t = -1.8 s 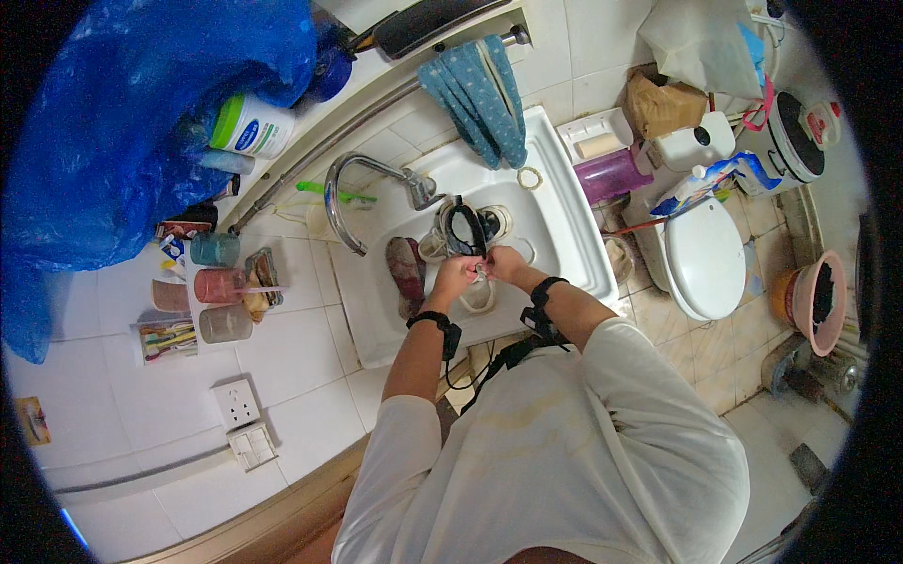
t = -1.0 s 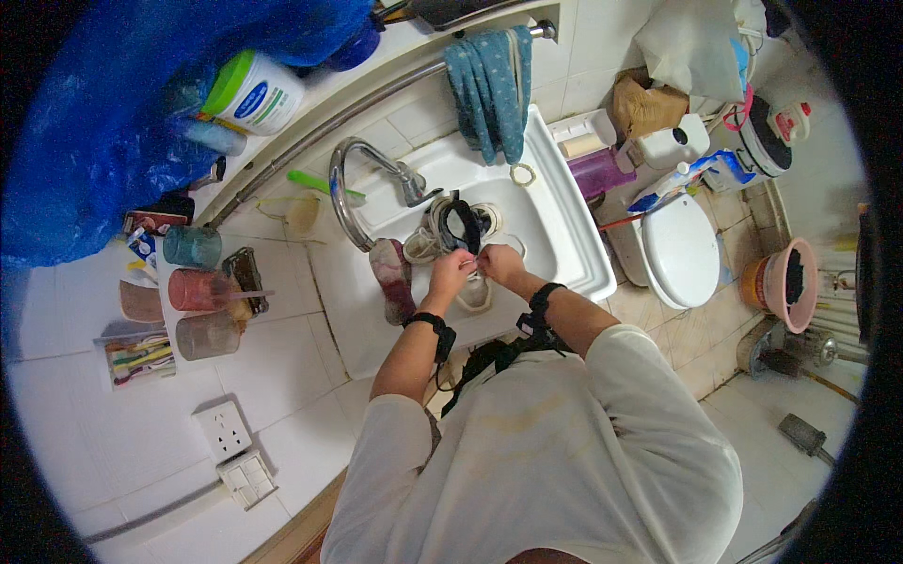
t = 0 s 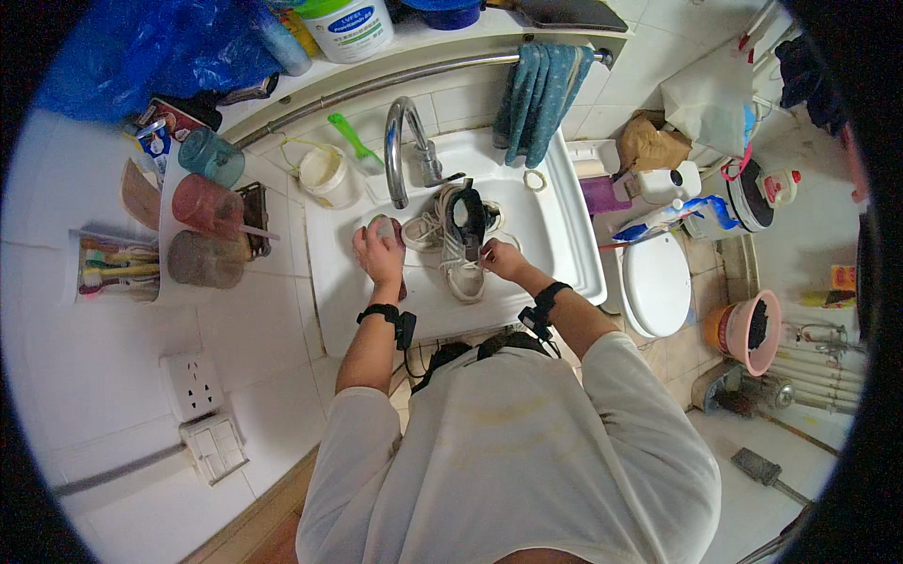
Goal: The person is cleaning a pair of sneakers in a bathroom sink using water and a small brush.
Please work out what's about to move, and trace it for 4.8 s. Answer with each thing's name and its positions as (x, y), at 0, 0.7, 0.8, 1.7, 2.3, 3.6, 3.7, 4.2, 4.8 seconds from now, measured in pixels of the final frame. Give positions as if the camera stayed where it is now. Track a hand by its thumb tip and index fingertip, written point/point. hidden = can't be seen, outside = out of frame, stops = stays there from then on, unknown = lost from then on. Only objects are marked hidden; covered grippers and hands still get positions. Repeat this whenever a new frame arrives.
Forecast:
left hand: (387, 236)/(384, 224) (464, 264)/(461, 260) (463, 264)/(460, 261) (457, 264)/(456, 260) (466, 264)/(462, 256) (435, 263)/(428, 257) (453, 259)/(448, 250) (468, 262)/(463, 258) (414, 277)/(407, 273)
right hand: (481, 260)/(487, 251) (476, 269)/(482, 263) (476, 269)/(482, 263) (482, 265)/(487, 261) (476, 265)/(484, 258) (480, 268)/(489, 264) (477, 266)/(488, 262) (486, 270)/(491, 268) (490, 271)/(495, 269)

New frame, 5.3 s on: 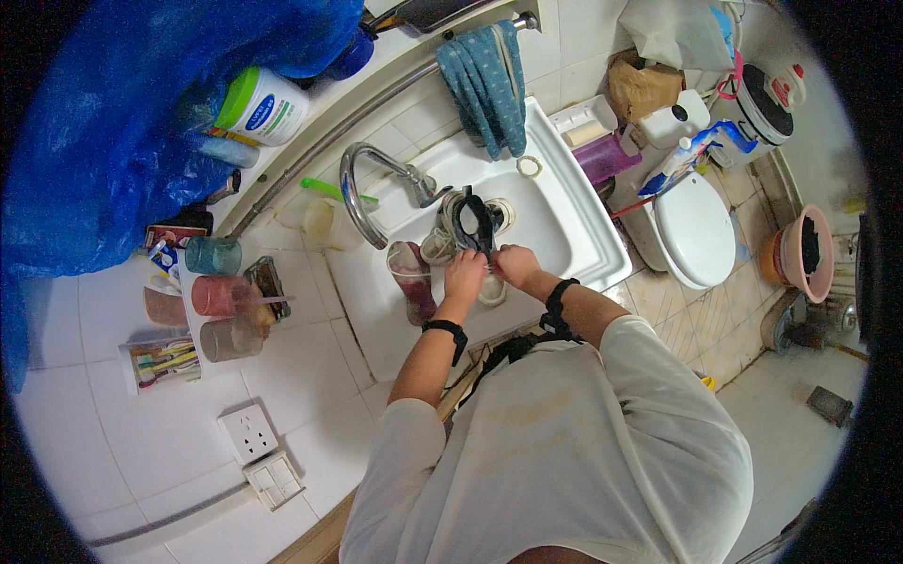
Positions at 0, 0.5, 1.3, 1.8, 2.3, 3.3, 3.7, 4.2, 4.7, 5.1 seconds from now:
left hand: (485, 268)/(483, 262) (475, 269)/(472, 265) (477, 271)/(471, 269) (453, 280)/(451, 277) (477, 273)/(474, 264) (466, 277)/(458, 270) (461, 272)/(454, 270) (478, 272)/(469, 263) (473, 268)/(470, 263) (471, 269)/(469, 263)
right hand: (498, 268)/(503, 262) (535, 267)/(539, 265) (494, 268)/(495, 259) (529, 266)/(533, 261) (496, 270)/(500, 260) (510, 269)/(510, 263) (542, 259)/(541, 253) (494, 275)/(501, 262) (497, 269)/(498, 264) (502, 273)/(500, 267)

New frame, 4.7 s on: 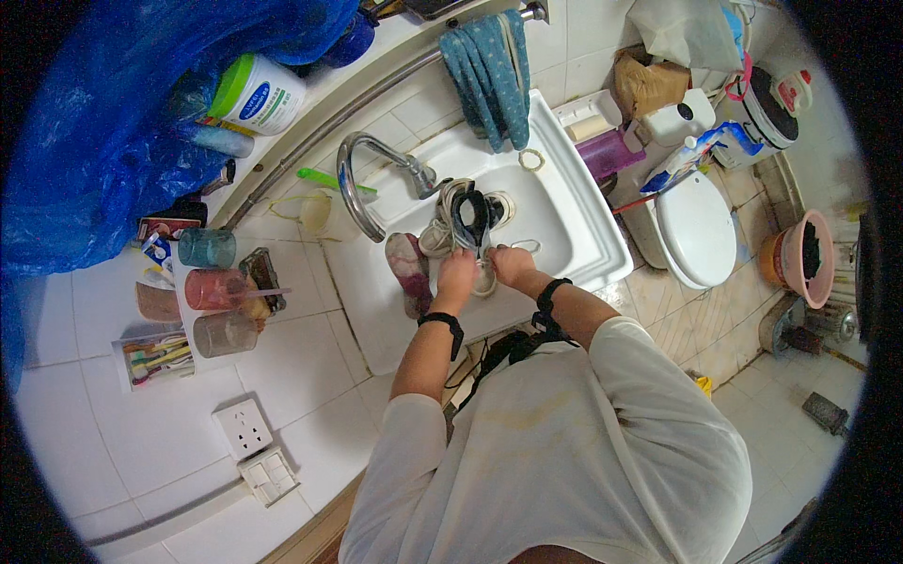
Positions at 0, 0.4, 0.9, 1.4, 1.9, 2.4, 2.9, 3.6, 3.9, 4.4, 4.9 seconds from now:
left hand: (470, 263)/(467, 258) (468, 263)/(466, 258) (468, 264)/(470, 258) (467, 261)/(469, 258) (471, 266)/(477, 256) (475, 262)/(476, 256) (472, 262)/(476, 256) (465, 267)/(469, 259) (462, 263)/(468, 253) (440, 269)/(438, 263) (460, 267)/(456, 260)
right hand: (494, 264)/(495, 258) (499, 268)/(497, 262) (506, 267)/(503, 264) (527, 267)/(526, 266) (497, 257)/(498, 252) (485, 264)/(488, 261) (483, 262)/(489, 262) (478, 271)/(489, 257) (486, 267)/(494, 258) (474, 263)/(480, 258) (474, 262)/(481, 262)

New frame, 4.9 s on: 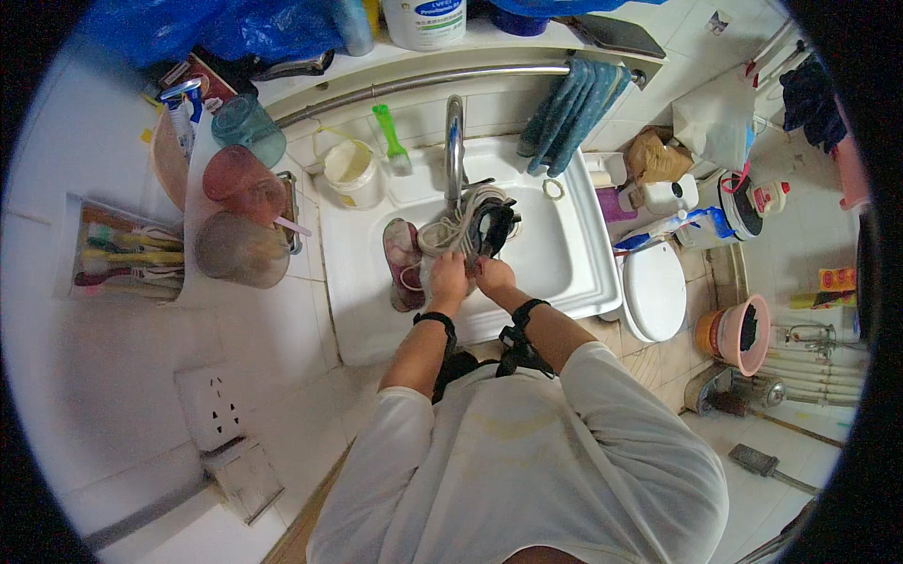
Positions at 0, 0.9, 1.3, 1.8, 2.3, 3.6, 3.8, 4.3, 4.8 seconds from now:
white sneaker with black lining: (483, 237) (476, 239) (478, 239) (479, 237) (483, 235) (479, 238) (478, 236) (464, 238) (469, 240)
left hand: (461, 268)/(459, 261) (463, 269)/(463, 259) (461, 271)/(460, 264) (470, 266)/(463, 260) (471, 265)/(464, 257) (467, 272)/(468, 267) (464, 273)/(463, 268) (475, 288)/(463, 282) (485, 302)/(480, 299)
right hand: (474, 267)/(478, 269) (476, 277)/(477, 275) (472, 279)/(473, 277) (474, 275)/(481, 274) (481, 273)/(488, 271) (490, 273)/(500, 273) (485, 262)/(500, 271) (459, 272)/(476, 275) (466, 280)/(458, 268)

